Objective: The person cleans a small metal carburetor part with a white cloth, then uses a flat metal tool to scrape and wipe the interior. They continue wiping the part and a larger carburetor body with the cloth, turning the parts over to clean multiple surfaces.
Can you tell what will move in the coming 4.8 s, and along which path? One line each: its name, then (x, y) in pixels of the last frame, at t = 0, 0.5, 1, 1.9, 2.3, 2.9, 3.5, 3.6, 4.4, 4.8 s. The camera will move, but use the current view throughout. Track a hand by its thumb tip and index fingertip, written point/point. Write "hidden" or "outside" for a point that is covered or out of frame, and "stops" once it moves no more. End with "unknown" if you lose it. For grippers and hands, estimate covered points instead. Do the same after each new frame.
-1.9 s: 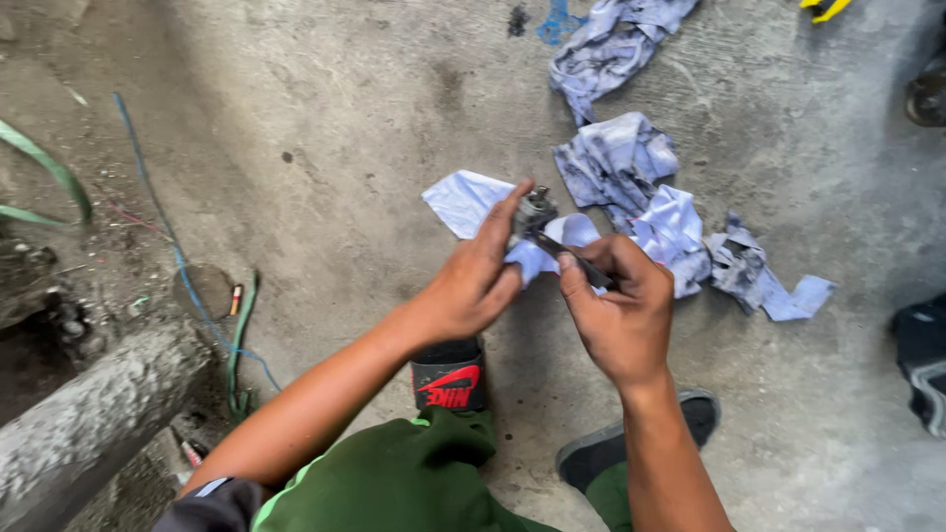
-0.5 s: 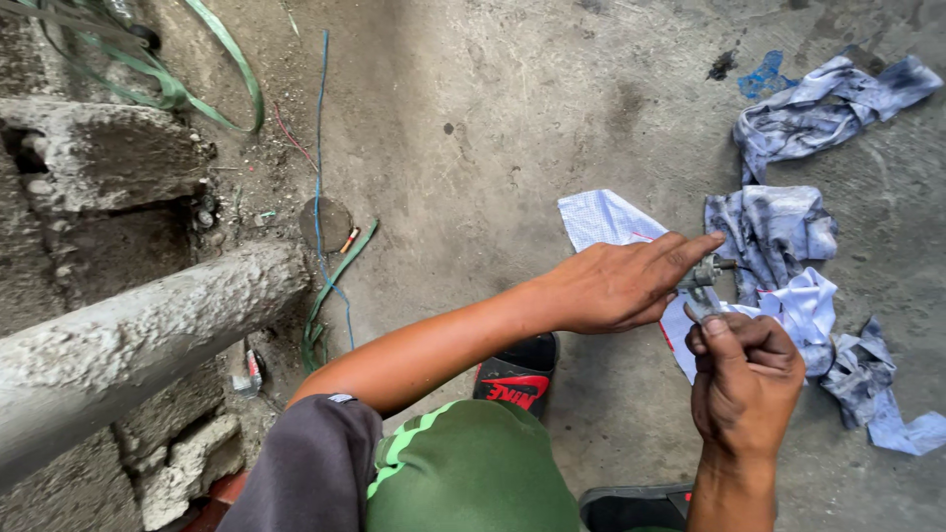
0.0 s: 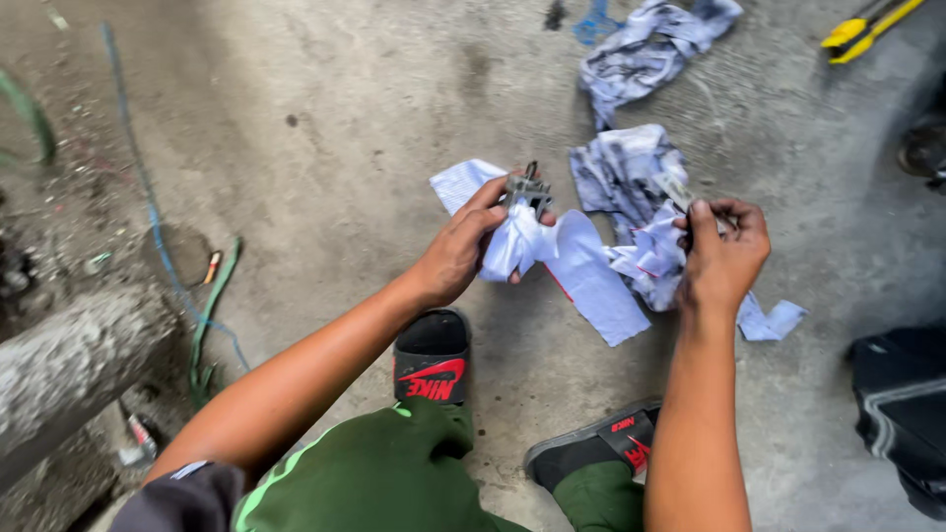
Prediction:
small metal carburetor part: (526, 197) (543, 217) (549, 222) (552, 237) (554, 247) (570, 249) (581, 247) (581, 245) (578, 254) (555, 248)
white cloth: (535, 248) (512, 225) (524, 258) (614, 323) (646, 338) (766, 277) (748, 297) (749, 299) (634, 244) (617, 245)
flat metal blade: (680, 198) (721, 173) stops
left hand: (520, 189)/(557, 152) (534, 228)/(567, 188) (531, 241)/(568, 195) (525, 209)/(590, 198) (531, 210)/(605, 216) (543, 220)/(607, 212) (554, 228)/(602, 211) (554, 228)/(602, 211) (579, 264)/(595, 239) (587, 287)/(580, 236)
right hand: (700, 184)/(722, 183) (542, 278)/(567, 237) (549, 274)/(541, 261) (666, 280)/(646, 285) (716, 306)/(684, 296) (860, 346)/(822, 275) (834, 353)/(829, 340) (851, 372)/(836, 347) (630, 296)/(633, 271) (636, 304)/(626, 263)

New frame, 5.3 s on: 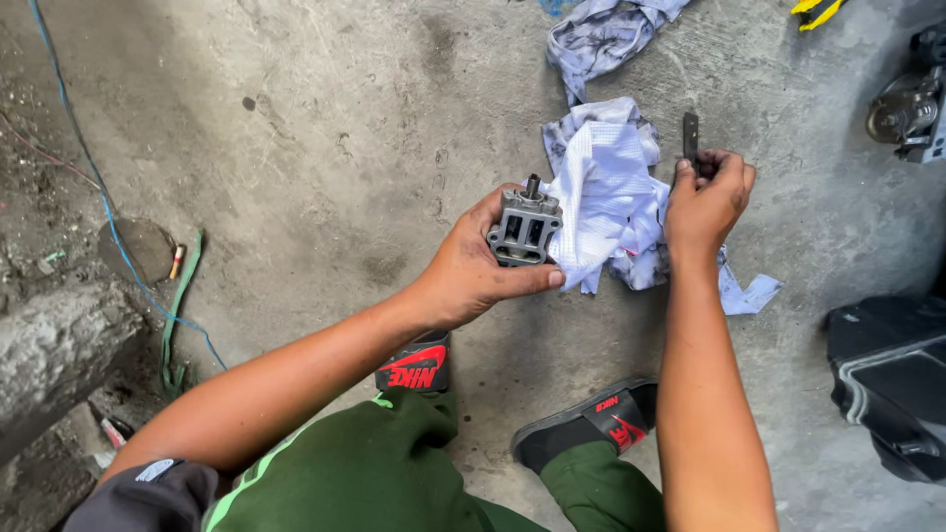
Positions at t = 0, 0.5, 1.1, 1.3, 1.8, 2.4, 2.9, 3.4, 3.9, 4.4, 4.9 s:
small metal carburetor part: (525, 229) (528, 231) (516, 230) (525, 233) (545, 210) (538, 205) (526, 204) (528, 203) (545, 227) (535, 219) (545, 245)
white cloth: (599, 199) (594, 197) (594, 230) (613, 237) (606, 206) (606, 199) (602, 202) (589, 209) (597, 201) (594, 204) (578, 196)
flat metal blade: (690, 145) (637, 223) (623, 238) (617, 244) (602, 261) (583, 246) (570, 241) (605, 275) (588, 267) (585, 273) (571, 257)
left hand: (566, 273)/(559, 204) (557, 280)/(560, 216) (545, 285)/(548, 211) (554, 284)/(561, 212) (540, 258)/(558, 181) (533, 251)/(551, 169) (538, 243)/(541, 182) (534, 242)/(544, 183) (549, 266)/(557, 197) (545, 256)/(553, 194) (539, 277)/(558, 212)
right hand: (682, 136)/(708, 127) (647, 230)/(643, 218) (612, 272)/(593, 232) (663, 288)/(636, 233) (611, 278)/(617, 264) (584, 256)/(594, 242) (566, 256)/(577, 233) (610, 293)/(623, 274) (579, 268)/(591, 248) (595, 291)/(606, 269) (579, 263)/(585, 248)

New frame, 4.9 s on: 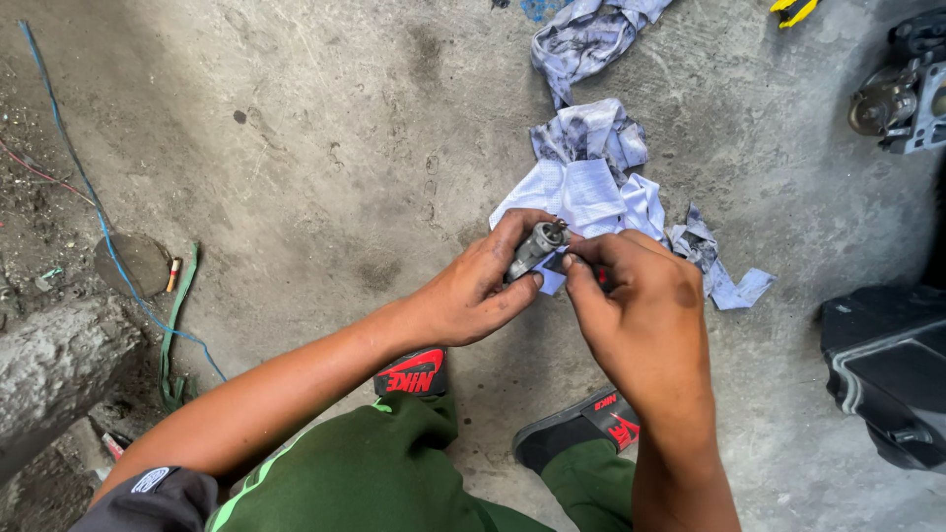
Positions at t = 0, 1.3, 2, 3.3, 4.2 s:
small metal carburetor part: (538, 247) (518, 221) (488, 198) (501, 219) (499, 213)
flat metal blade: (562, 259) (553, 250) (523, 224) (525, 241) (523, 242)
left hand: (534, 279)/(550, 214) (524, 248)/(531, 190) (507, 225)/(496, 171) (508, 242)/(517, 186) (513, 231)/(514, 182)
right hand: (572, 264)/(578, 249) (563, 268)/(568, 259) (525, 244)/(534, 236) (533, 262)/(539, 254) (527, 260)/(523, 248)

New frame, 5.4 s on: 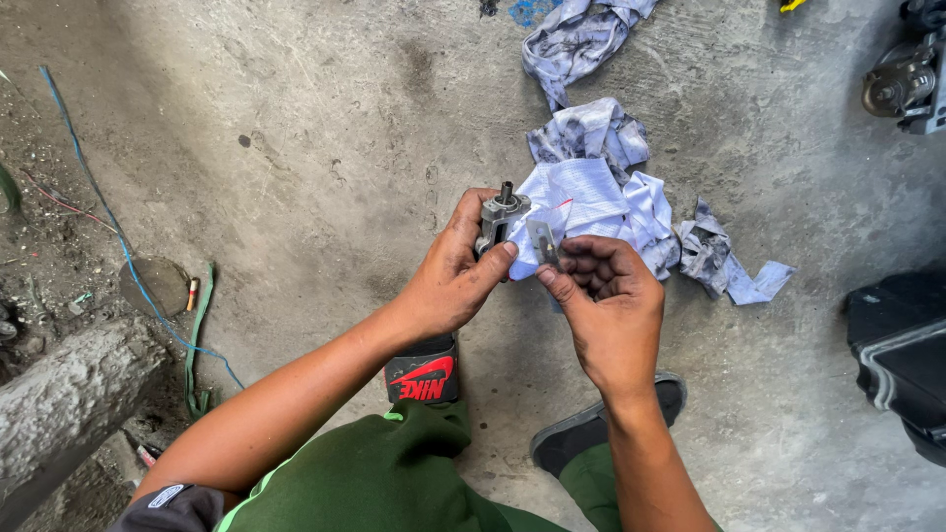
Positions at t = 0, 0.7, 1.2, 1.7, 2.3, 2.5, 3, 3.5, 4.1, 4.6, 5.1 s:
small metal carburetor part: (500, 217) (500, 217) (504, 220) (515, 233) (510, 228) (512, 219) (495, 207) (498, 211) (498, 217) (506, 224) (499, 216)
flat metal blade: (545, 251) (555, 250) (548, 259) (541, 248) (525, 249) (537, 246) (551, 254) (547, 243) (522, 237) stops
left hand: (513, 248)/(515, 206) (515, 244)/(515, 203) (516, 252)/(510, 200) (513, 262)/(515, 206) (506, 257)/(514, 200) (516, 242)/(520, 186) (510, 233)/(509, 178) (509, 248)/(510, 188) (510, 249)/(508, 187) (512, 258)/(517, 193) (517, 243)/(517, 173)
right hand: (544, 273)/(567, 247) (562, 264)/(559, 258) (563, 275)/(569, 260) (552, 255)/(557, 245) (533, 255)/(534, 250) (548, 258)/(549, 254) (549, 274)/(553, 246) (554, 253)/(560, 236) (523, 250)/(529, 240) (528, 251)/(532, 248) (524, 244)/(525, 240)

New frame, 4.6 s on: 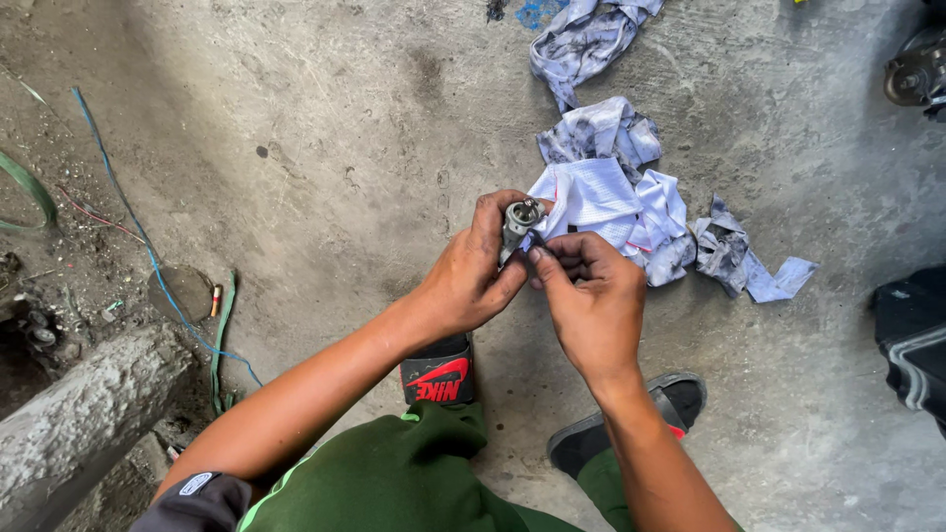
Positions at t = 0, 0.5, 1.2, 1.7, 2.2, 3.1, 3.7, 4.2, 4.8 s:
small metal carburetor part: (517, 226) (510, 218) (503, 219) (473, 196) (511, 226) (511, 247) (536, 265) (533, 272) (543, 284)
white cloth: (587, 201) (585, 200) (583, 200) (568, 202) (580, 198) (586, 257) (600, 258) (600, 249) (591, 231)
flat metal blade: (534, 244) (537, 241) (536, 240) (630, 200) (704, 165) stops
left hand: (524, 259)/(528, 195) (529, 245)/(527, 175) (519, 250)/(515, 182) (515, 219)/(505, 161) (509, 227)/(534, 201) (491, 210)/(536, 211) (513, 241)/(569, 230) (510, 230)/(596, 251) (520, 260)/(583, 241)
right hand: (540, 252)/(544, 249) (536, 246)/(537, 241) (532, 250)/(542, 252) (628, 214)/(634, 209) (525, 269)/(543, 225) (628, 272)/(617, 249) (646, 272)/(633, 250) (646, 269)/(634, 244) (638, 250)/(625, 243)

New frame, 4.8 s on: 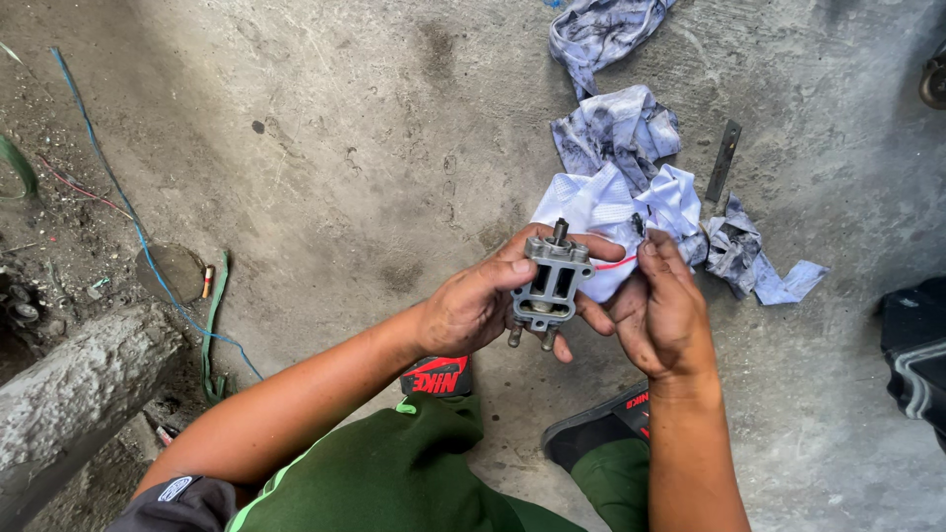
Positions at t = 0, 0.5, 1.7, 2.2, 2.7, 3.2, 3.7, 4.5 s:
small metal carburetor part: (550, 281) (559, 263) (517, 233) (544, 228) (561, 233) (545, 229) (537, 217) (531, 224)
white cloth: (599, 225) (605, 220) (567, 249) (588, 270) (582, 271) (556, 272) (546, 269) (552, 266)
left hand: (529, 255)/(593, 237) (536, 246)/(591, 217) (489, 189)/(543, 185) (517, 211)/(560, 182) (552, 268)/(569, 204) (546, 275)/(549, 192) (524, 256)/(548, 190) (520, 260)/(545, 193)
right hand: (646, 246)/(633, 238) (617, 271)/(643, 244) (601, 279)/(622, 267) (614, 285)/(606, 246) (566, 255)/(588, 243) (560, 264)/(585, 247) (534, 280)/(547, 250) (536, 266)/(546, 253)

